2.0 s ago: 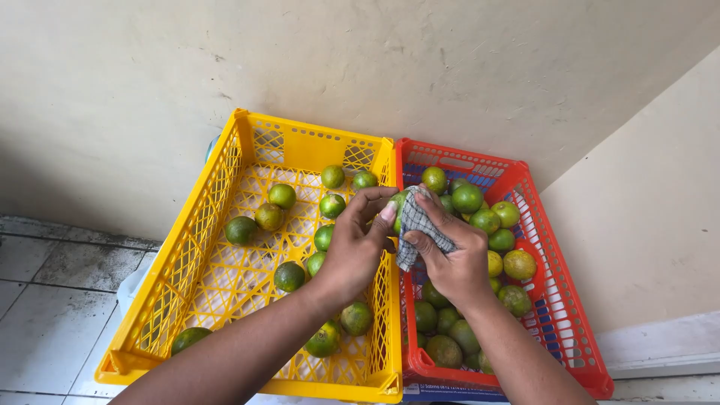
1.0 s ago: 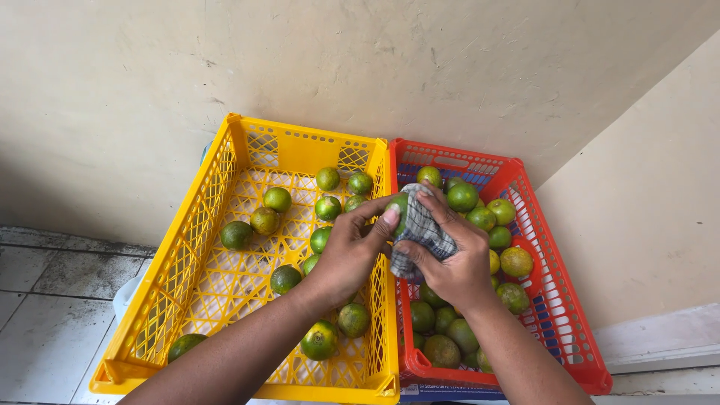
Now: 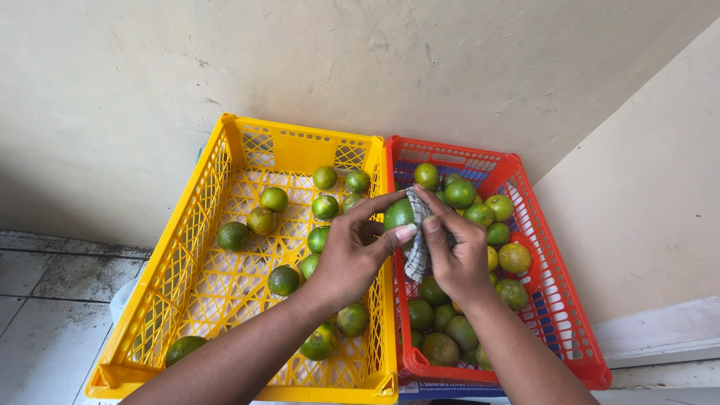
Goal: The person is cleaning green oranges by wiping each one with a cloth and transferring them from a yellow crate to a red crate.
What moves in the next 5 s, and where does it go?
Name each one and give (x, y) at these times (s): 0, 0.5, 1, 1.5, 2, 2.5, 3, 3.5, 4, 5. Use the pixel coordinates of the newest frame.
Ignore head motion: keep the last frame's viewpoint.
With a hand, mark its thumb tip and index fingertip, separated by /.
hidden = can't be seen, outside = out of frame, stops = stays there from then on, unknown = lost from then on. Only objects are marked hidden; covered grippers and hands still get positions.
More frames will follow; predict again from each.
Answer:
left hand: (408, 230)/(403, 196) (395, 218)/(398, 195) (393, 215)/(392, 191) (384, 206)/(389, 189) (381, 203)/(389, 183) (375, 202)/(385, 190) (384, 210)/(386, 186) (382, 212)/(393, 184) (400, 226)/(399, 190) (366, 201)/(382, 189)
right hand: (429, 222)/(414, 189) (426, 226)/(417, 193) (418, 228)/(416, 192) (407, 232)/(404, 204) (414, 228)/(414, 197) (406, 229)/(404, 201) (408, 227)/(405, 201) (409, 232)/(412, 199) (418, 230)/(416, 195) (409, 226)/(402, 195)

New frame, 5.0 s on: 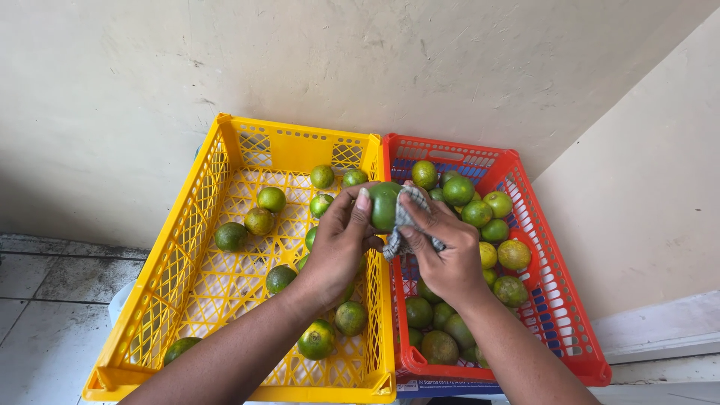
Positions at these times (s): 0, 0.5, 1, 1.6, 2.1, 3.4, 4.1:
green orange: (385, 207) (395, 210) (398, 214) (399, 211) (393, 205) stops
checkered cloth: (409, 219) (414, 231) (417, 233) (419, 227) (414, 226) (419, 221) (414, 222)
left hand: (362, 199)/(379, 187) (401, 234)/(388, 190) (405, 229)/(416, 199) (403, 225)/(406, 184) (386, 204)/(396, 173) (400, 218)/(399, 184) (380, 200)/(392, 177)
right hand: (405, 224)/(397, 192) (420, 226)/(411, 187) (423, 222)/(409, 187) (427, 222)/(418, 187) (409, 232)/(411, 192) (406, 229)/(412, 193) (403, 228)/(403, 198)

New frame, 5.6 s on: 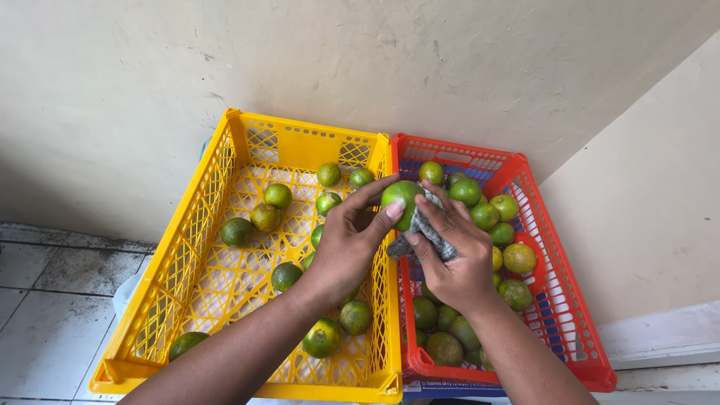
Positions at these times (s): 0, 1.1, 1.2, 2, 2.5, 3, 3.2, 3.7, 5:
green orange: (402, 202) (399, 207) (401, 206) (400, 208) (397, 213) (406, 216) (397, 210) (405, 212) (400, 215)
checkered cloth: (424, 225) (419, 224) (420, 224) (417, 229) (413, 235) (421, 239) (414, 226) (423, 231) (418, 234)
left hand: (401, 205)/(401, 174) (381, 208)/(387, 183) (387, 205)/(390, 182) (391, 200)/(399, 186) (384, 207)/(393, 194) (404, 220)/(404, 188) (377, 201)/(381, 189) (398, 220)/(405, 185) (387, 209)/(395, 202)
right hand: (410, 230)/(412, 191) (416, 225)/(410, 194) (415, 225)/(407, 200) (403, 235)/(409, 192) (412, 227)/(408, 188) (429, 224)/(417, 185) (405, 232)/(401, 197) (428, 221)/(420, 182) (401, 237)/(412, 187)

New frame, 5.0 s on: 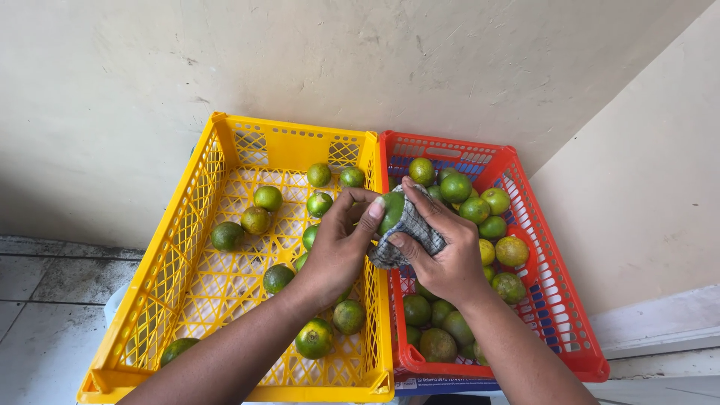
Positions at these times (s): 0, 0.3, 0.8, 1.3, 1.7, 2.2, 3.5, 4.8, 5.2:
left hand: (378, 207)/(387, 199) (397, 217)/(400, 189) (404, 233)/(416, 197) (390, 208)/(396, 179) (374, 204)/(386, 185) (368, 206)/(388, 185) (367, 200)/(385, 195) (374, 201)/(386, 190) (399, 231)/(406, 189)
right hand: (392, 234)/(402, 184) (425, 211)/(410, 183) (425, 217)/(410, 179) (398, 228)/(396, 190) (399, 229)/(404, 183) (420, 218)/(412, 178) (397, 231)/(397, 190) (399, 230)/(390, 196) (439, 213)/(416, 179)

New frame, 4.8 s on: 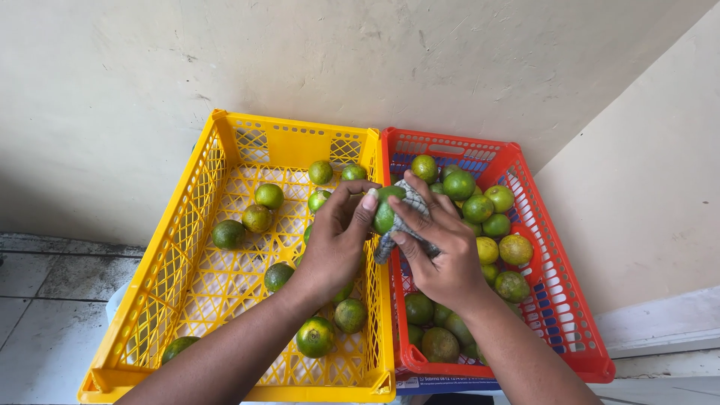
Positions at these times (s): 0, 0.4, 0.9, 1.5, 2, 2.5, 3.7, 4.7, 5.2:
green orange: (389, 209) (404, 213) (402, 209) (400, 222) (385, 201) (384, 206) (390, 216) (388, 207) (396, 209)
checkered cloth: (406, 219) (419, 236) (411, 233) (413, 234) (407, 220) (404, 220) (408, 231) (409, 222) (418, 226)
left hand: (373, 199)/(385, 187) (398, 229)/(405, 186) (394, 222)/(400, 182) (412, 238)/(408, 200) (383, 207)/(389, 179) (379, 205)/(385, 182) (383, 206)/(390, 192) (379, 201)/(386, 183) (399, 222)/(397, 177)
right hand: (398, 228)/(389, 194) (438, 210)/(415, 176) (429, 217)/(415, 174) (419, 225)/(408, 178) (402, 229)/(407, 189) (406, 227)/(398, 197) (401, 234)/(398, 195) (405, 233)/(399, 203) (419, 219)/(409, 198)

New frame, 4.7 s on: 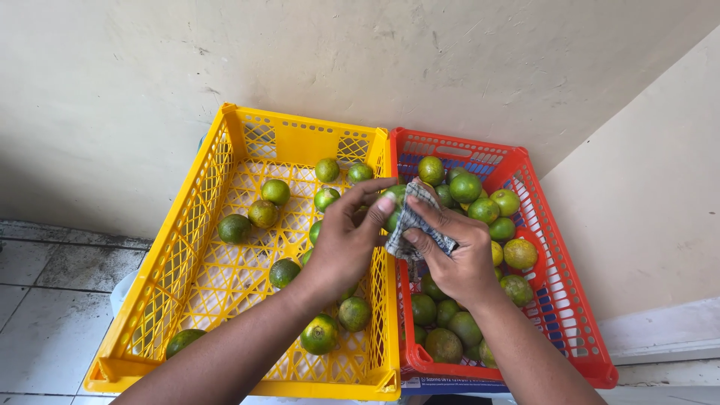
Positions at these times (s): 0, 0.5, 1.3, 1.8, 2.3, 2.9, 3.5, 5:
green orange: (395, 207) (404, 209) (407, 219) (388, 200) (389, 209) (389, 207) (392, 205) (354, 183)
checkered cloth: (415, 223) (426, 227) (430, 234) (407, 216) (414, 226) (411, 219) (408, 222) (418, 217)
left hand: (387, 201)/(394, 183) (407, 222)/(405, 177) (417, 235)/(422, 194) (377, 193)/(378, 179) (382, 201)/(385, 181) (366, 192)/(383, 177) (377, 196)/(388, 190) (328, 176)/(330, 176)
right hand: (411, 234)/(407, 203) (426, 220)/(417, 198) (435, 217)/(420, 190) (406, 231)/(395, 203) (413, 225)/(407, 191) (405, 229)/(400, 195) (405, 225)/(402, 188) (432, 231)/(428, 207)

